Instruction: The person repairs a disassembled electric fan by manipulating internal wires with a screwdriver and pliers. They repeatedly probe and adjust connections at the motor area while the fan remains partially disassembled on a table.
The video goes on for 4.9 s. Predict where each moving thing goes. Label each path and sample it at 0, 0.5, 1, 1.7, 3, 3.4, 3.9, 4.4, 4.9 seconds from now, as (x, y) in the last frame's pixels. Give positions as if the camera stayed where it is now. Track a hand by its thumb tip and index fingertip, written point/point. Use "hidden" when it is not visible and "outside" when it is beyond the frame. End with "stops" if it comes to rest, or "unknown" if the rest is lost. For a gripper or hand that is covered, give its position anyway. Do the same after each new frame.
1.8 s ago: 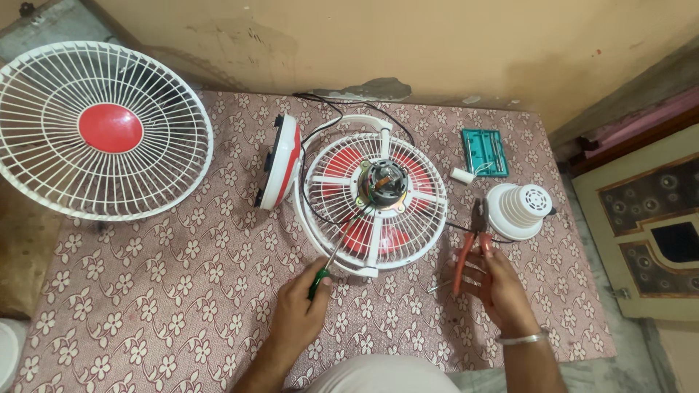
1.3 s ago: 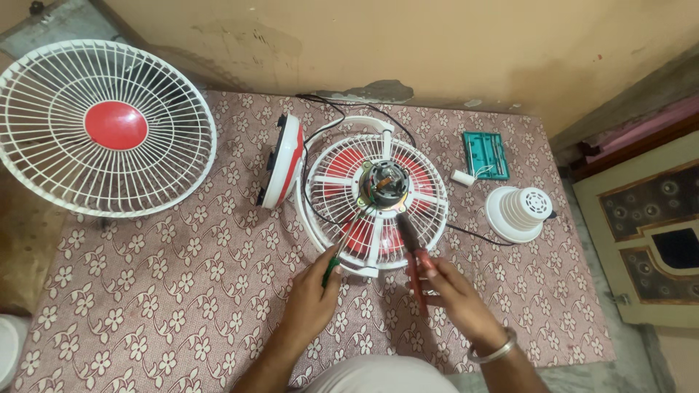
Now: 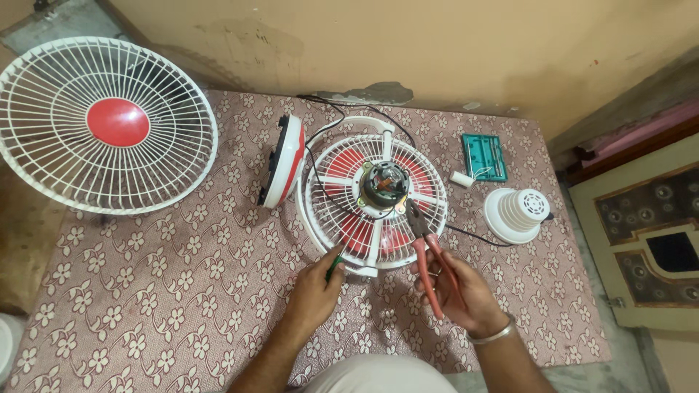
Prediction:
red-handled pliers: (428, 249) (435, 263) (435, 275) (435, 276) (423, 280) (413, 274) (425, 260) (432, 264) (430, 275)
green-handled screwdriver: (340, 254) (341, 255) (339, 256) (370, 261) (359, 270) stops
left hand: (343, 266)/(339, 245) (342, 267)/(339, 246) (340, 269)/(339, 246) (365, 272)/(368, 255) (354, 282)/(358, 265) stops
right hand: (448, 252)/(423, 256) (460, 266)/(430, 267) (460, 277)/(429, 276) (458, 277)/(428, 275) (444, 279)/(417, 281) (434, 272)/(408, 271) (444, 262)/(418, 258) (447, 266)/(426, 264) (434, 278)/(423, 276)

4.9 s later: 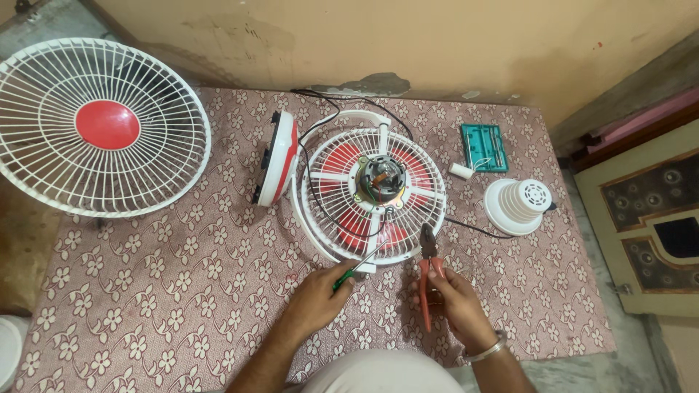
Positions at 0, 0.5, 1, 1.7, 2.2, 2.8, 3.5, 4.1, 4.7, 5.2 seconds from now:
red-handled pliers: (430, 270) (433, 270) (419, 269) (423, 270) (416, 268) (414, 269) (417, 272) (416, 272) (416, 272) (403, 262)
green-handled screwdriver: (356, 267) (357, 268) (363, 252) (373, 249) (345, 245) (322, 240) (323, 242) (340, 218) (303, 215) (300, 220)
black fan wire: (323, 207) (323, 207) (323, 207) (322, 206) (309, 211) (306, 212) (306, 212) (305, 212) (305, 203) (309, 202)
left hand: (352, 281)/(354, 262) (354, 283)/(355, 258) (363, 265)/(363, 244) (372, 263)/(373, 239) (346, 258)/(346, 234) (325, 253)/(323, 235) (326, 255)/(325, 242) (351, 238)/(335, 217) (330, 223)/(315, 217) (325, 226)/(313, 222)
right hand: (434, 273)/(423, 271) (434, 274)/(424, 271) (425, 273)/(412, 274) (431, 274)/(418, 273) (423, 271)/(409, 273) (420, 272)/(407, 274) (424, 275)/(410, 275) (425, 276)/(411, 276) (424, 276)/(410, 278) (408, 271)/(394, 270)

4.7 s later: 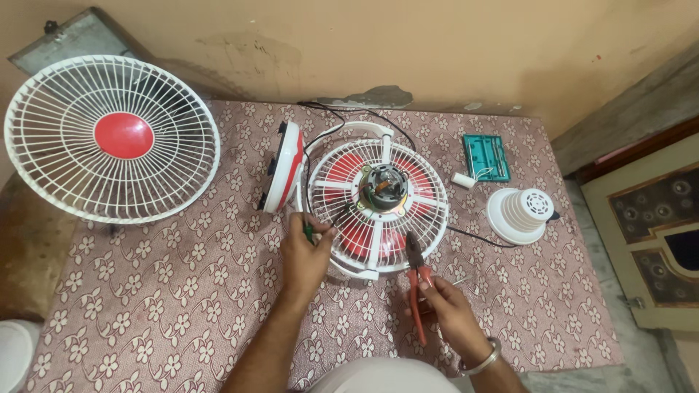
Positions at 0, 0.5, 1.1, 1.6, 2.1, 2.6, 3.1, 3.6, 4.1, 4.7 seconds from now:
red-handled pliers: (418, 278) (405, 268) (395, 205) (385, 201) (376, 208) (381, 185) (430, 192) (443, 213) (445, 217) (450, 224)
green-handled screwdriver: (307, 222) (304, 226) (320, 231) (331, 237) (324, 236) (303, 218) (321, 158) (333, 139) (343, 100) (362, 108)
black fan wire: (309, 210) (313, 209) (313, 209) (314, 214) (308, 214) (311, 206) (340, 166) (344, 149) (362, 119) (372, 136)
left hand: (333, 229)/(319, 223) (329, 232)/(317, 228) (342, 235)/(332, 231) (344, 241)/(341, 237) (335, 241)/(333, 236) (323, 222)/(315, 221) (336, 168)/(328, 165) (339, 151)/(329, 143) (357, 114)/(343, 109) (375, 118)/(363, 118)
right hand: (426, 282)/(412, 285) (410, 277)/(396, 276) (375, 228)/(382, 219) (368, 226)/(374, 207) (375, 231)/(379, 217) (370, 204)/(378, 197) (412, 209)/(416, 198) (427, 230)/(431, 217) (429, 233)/(435, 215) (435, 240)/(439, 226)

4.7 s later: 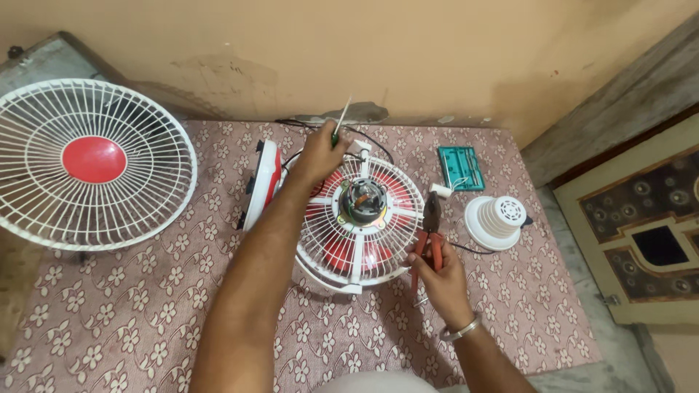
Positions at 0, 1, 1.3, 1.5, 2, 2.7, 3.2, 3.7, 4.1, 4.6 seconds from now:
red-handled pliers: (428, 240) (408, 293) (413, 301) (412, 298) (409, 297) (410, 297) (406, 295) (402, 296) (405, 296) (404, 270)
green-handled screwdriver: (337, 130) (276, 297) (290, 294) (291, 296) (292, 294) (301, 293) (299, 295) (295, 296) (298, 296) (284, 294)
black fan wire: (349, 156) (311, 204) stops
left hand: (351, 140)/(340, 139) (280, 313)/(290, 301) (290, 308)/(301, 300) (291, 308)/(301, 301) (293, 308)/(303, 300) (299, 308)/(307, 301) (298, 309)/(305, 300) (296, 309)/(302, 303) (298, 308)/(303, 301) (287, 302)/(297, 299)
right hand: (414, 256)/(417, 243) (413, 297)/(401, 291) (416, 301)/(401, 299) (416, 303)/(404, 295) (411, 303)/(403, 294) (410, 303)/(403, 294) (405, 303)/(399, 297) (400, 305)/(398, 306) (403, 303)/(401, 302) (401, 281)/(400, 267)

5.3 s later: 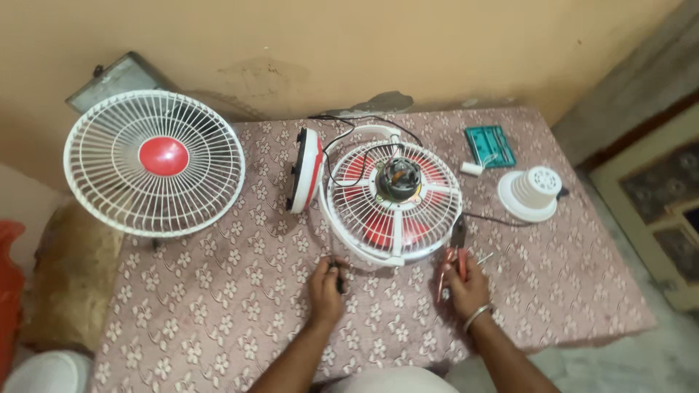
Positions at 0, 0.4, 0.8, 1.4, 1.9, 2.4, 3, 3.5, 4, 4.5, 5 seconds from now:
red-handled pliers: (455, 255) (460, 266) (461, 261) (454, 264) (471, 257) (449, 234) (449, 232) (438, 231) (440, 226) (444, 225) (446, 225)
green-handled screwdriver: (333, 261) (340, 261) (344, 257) (349, 259) (360, 243) (395, 214) (394, 199) stops
left hand: (337, 269)/(346, 265) (340, 268)/(351, 265) (344, 268)/(356, 262) (350, 271)/(360, 266) (359, 256)/(365, 234) (393, 223)/(390, 207) (389, 207)/(389, 197) stops
right hand: (449, 267)/(450, 258) (451, 273)/(450, 271) (454, 271)/(454, 268) (446, 272)/(446, 267) (468, 267)/(463, 258) (451, 242)/(444, 241) (453, 239)/(445, 239) (442, 236)/(433, 237) (443, 232)/(435, 239) (446, 231)/(441, 234) (448, 230)/(441, 233)

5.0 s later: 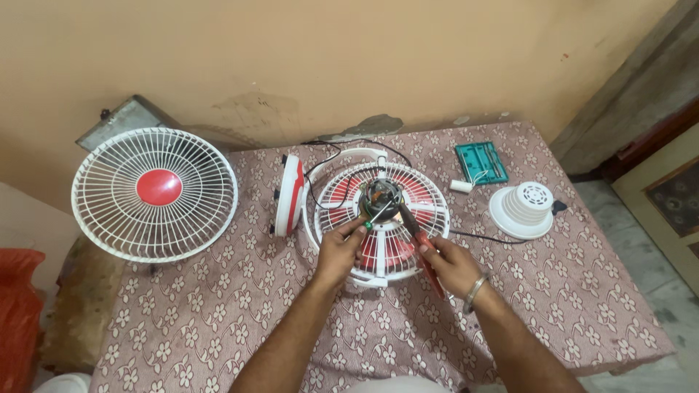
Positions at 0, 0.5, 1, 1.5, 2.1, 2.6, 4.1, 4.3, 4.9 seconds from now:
red-handled pliers: (422, 242) (431, 236) (434, 230) (434, 234) (441, 216) (422, 194) (434, 212) (435, 215) (445, 261)
green-handled screwdriver: (370, 223) (370, 225) (371, 226) (372, 225) (364, 236) (361, 239) (369, 247) (376, 240) (383, 232)
left hand: (364, 230)/(365, 220) (365, 233)/(367, 221) (365, 235)/(368, 224) (367, 234)/(369, 221) (360, 248)/(361, 232) (357, 250)/(357, 235) (360, 260)/(369, 247) (371, 251)/(383, 251) (379, 245)/(387, 248)
right hand: (423, 248)/(419, 251) (428, 239)/(432, 243) (430, 226)/(435, 236) (432, 228)/(425, 240) (445, 208)/(435, 221) (420, 195)/(429, 205) (431, 218)/(435, 216) (435, 221)/(435, 223) (448, 271)/(440, 267)

